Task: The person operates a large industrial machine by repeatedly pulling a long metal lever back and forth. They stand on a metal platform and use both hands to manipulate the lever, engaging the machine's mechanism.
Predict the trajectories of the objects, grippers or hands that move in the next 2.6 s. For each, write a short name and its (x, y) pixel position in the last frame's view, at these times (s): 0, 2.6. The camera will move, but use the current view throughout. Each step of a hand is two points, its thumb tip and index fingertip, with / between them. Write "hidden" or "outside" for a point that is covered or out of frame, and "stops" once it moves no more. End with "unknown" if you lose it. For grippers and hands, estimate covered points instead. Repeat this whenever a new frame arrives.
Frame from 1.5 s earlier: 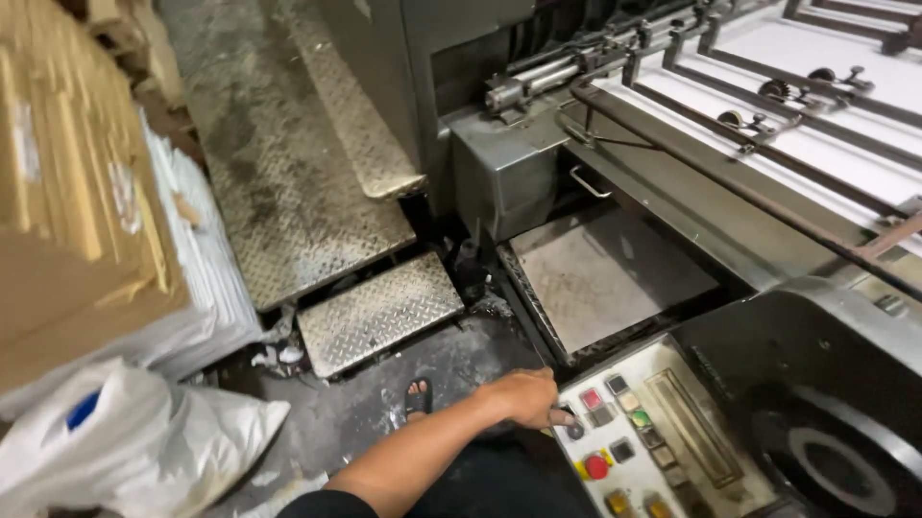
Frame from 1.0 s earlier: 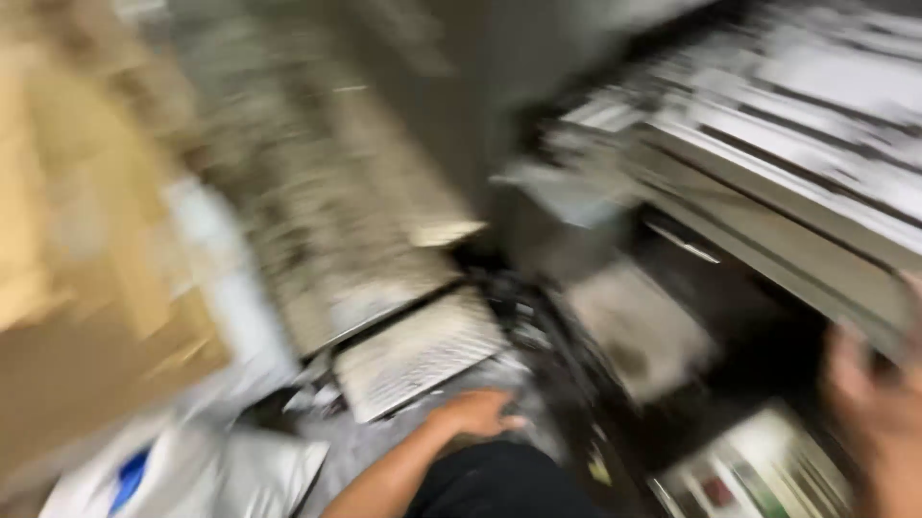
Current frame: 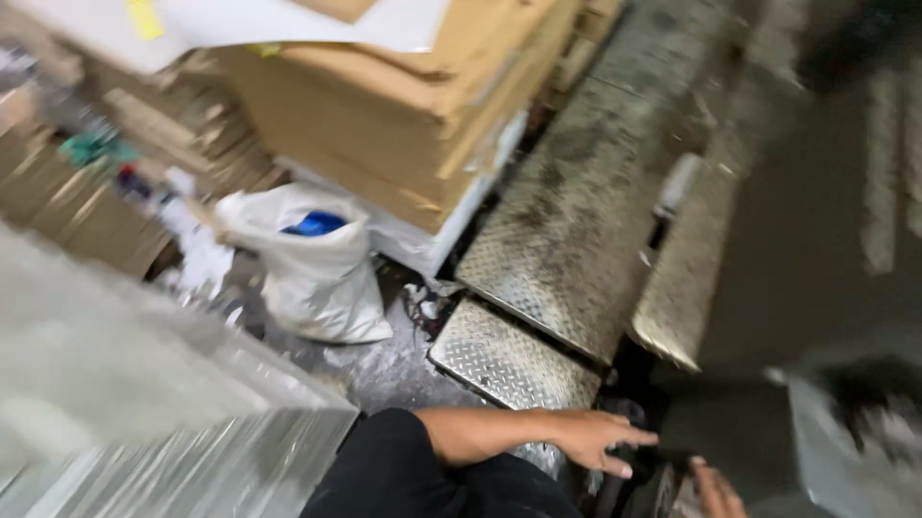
left hand: (623, 476)/(648, 441) outside
right hand: (673, 496)/(691, 460) outside

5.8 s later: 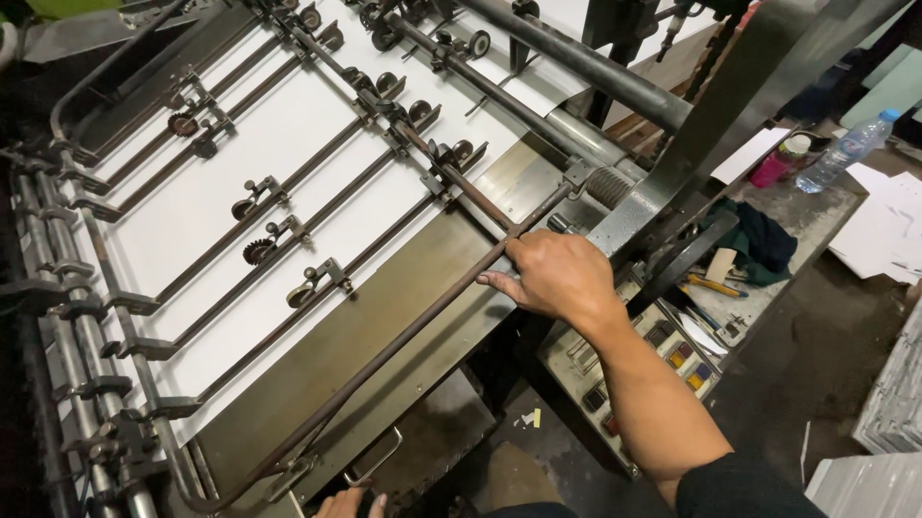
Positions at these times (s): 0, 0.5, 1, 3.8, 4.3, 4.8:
right hand: (482, 284)/(520, 256) (483, 275)/(519, 256) (486, 275)/(528, 258) (491, 254)/(531, 246) (487, 251)/(527, 241) (459, 271)/(490, 253)

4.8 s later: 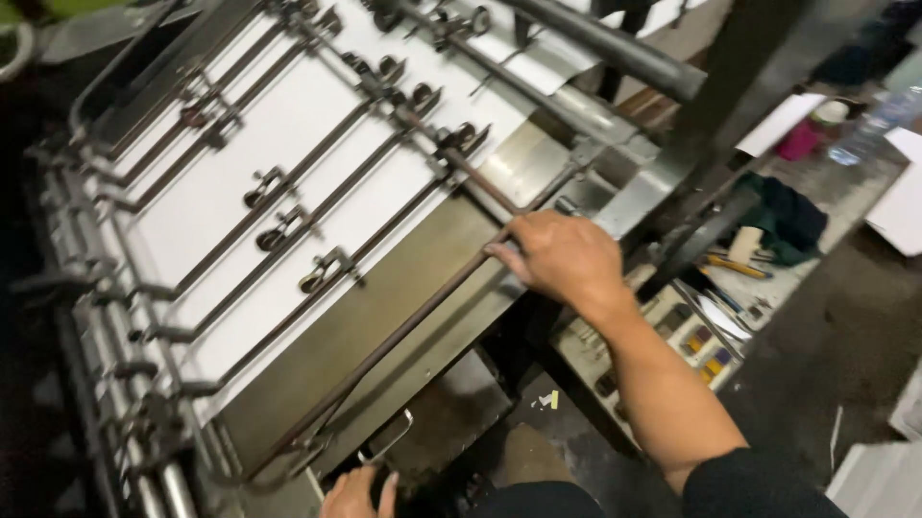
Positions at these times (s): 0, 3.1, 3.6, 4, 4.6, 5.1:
left hand: (389, 482)/(374, 471) (361, 481)/(338, 474) (356, 483)/(335, 475) (359, 477)/(337, 468) stops
right hand: (489, 253)/(521, 235) (546, 198)/(556, 202) (509, 247)/(547, 242) (489, 255)/(533, 248) stops

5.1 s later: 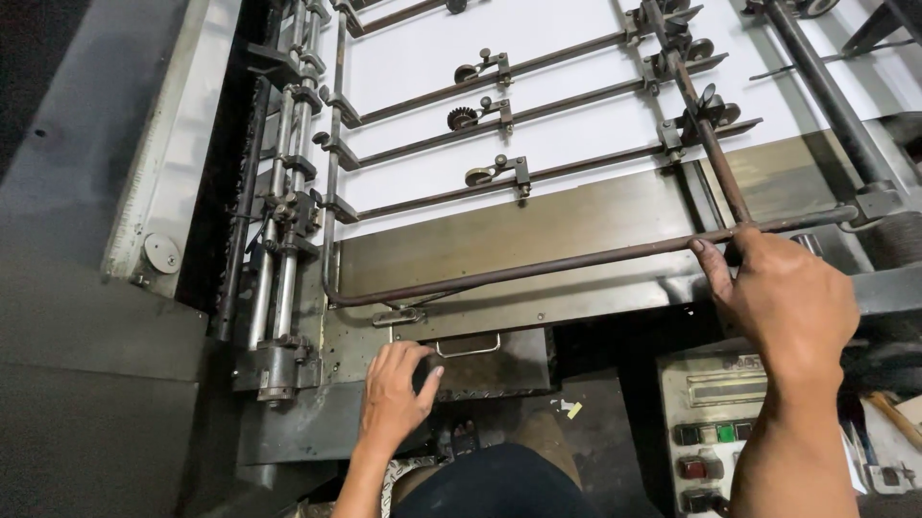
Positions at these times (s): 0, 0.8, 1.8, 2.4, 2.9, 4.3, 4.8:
left hand: (438, 369)/(427, 351) (440, 371)/(429, 355) (451, 383)/(437, 364) stops
right hand: (698, 246)/(745, 262) (698, 248)/(743, 258) (717, 249)/(742, 252) (707, 248)/(745, 255) stops

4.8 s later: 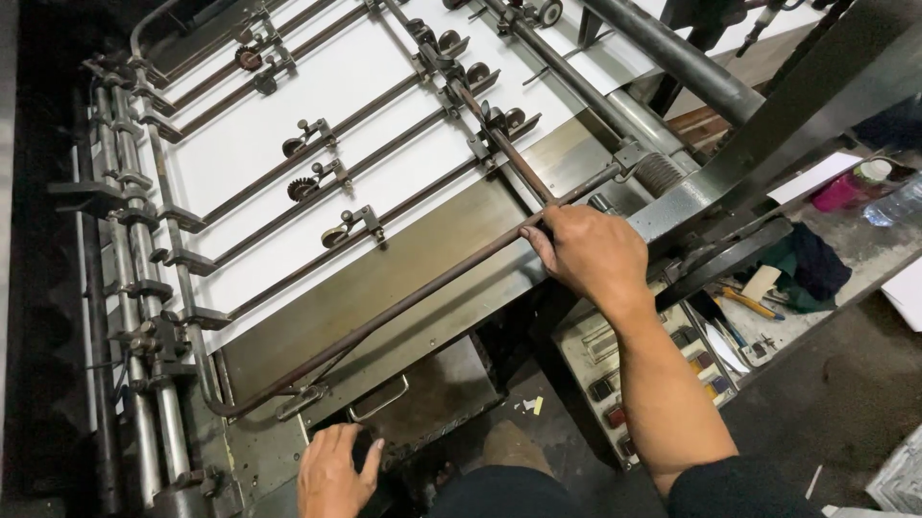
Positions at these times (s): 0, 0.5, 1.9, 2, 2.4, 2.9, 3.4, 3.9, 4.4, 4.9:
right hand: (524, 233)/(552, 228) (520, 235)/(550, 229) (532, 227)/(552, 225) (533, 228)/(551, 229) (570, 227)/(594, 245) (549, 228)/(569, 226) (545, 227)/(556, 229) (542, 233)/(563, 231) (558, 229)/(577, 229) (546, 229)/(559, 228)

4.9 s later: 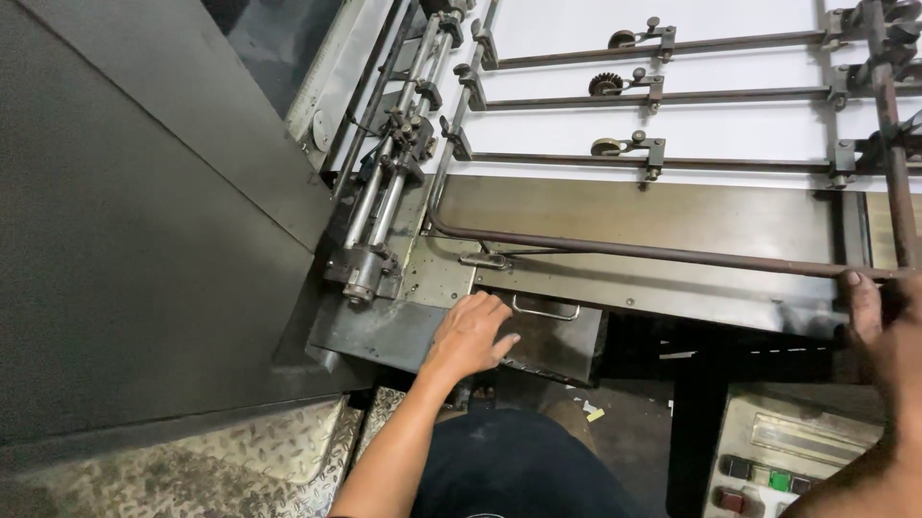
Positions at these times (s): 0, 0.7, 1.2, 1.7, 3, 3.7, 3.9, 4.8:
right hand: (857, 283)/(869, 291) (867, 284)/(887, 293) (850, 278)/(877, 288) (865, 278)/(900, 304) (855, 276)/(887, 300) (847, 275)/(881, 288) stops

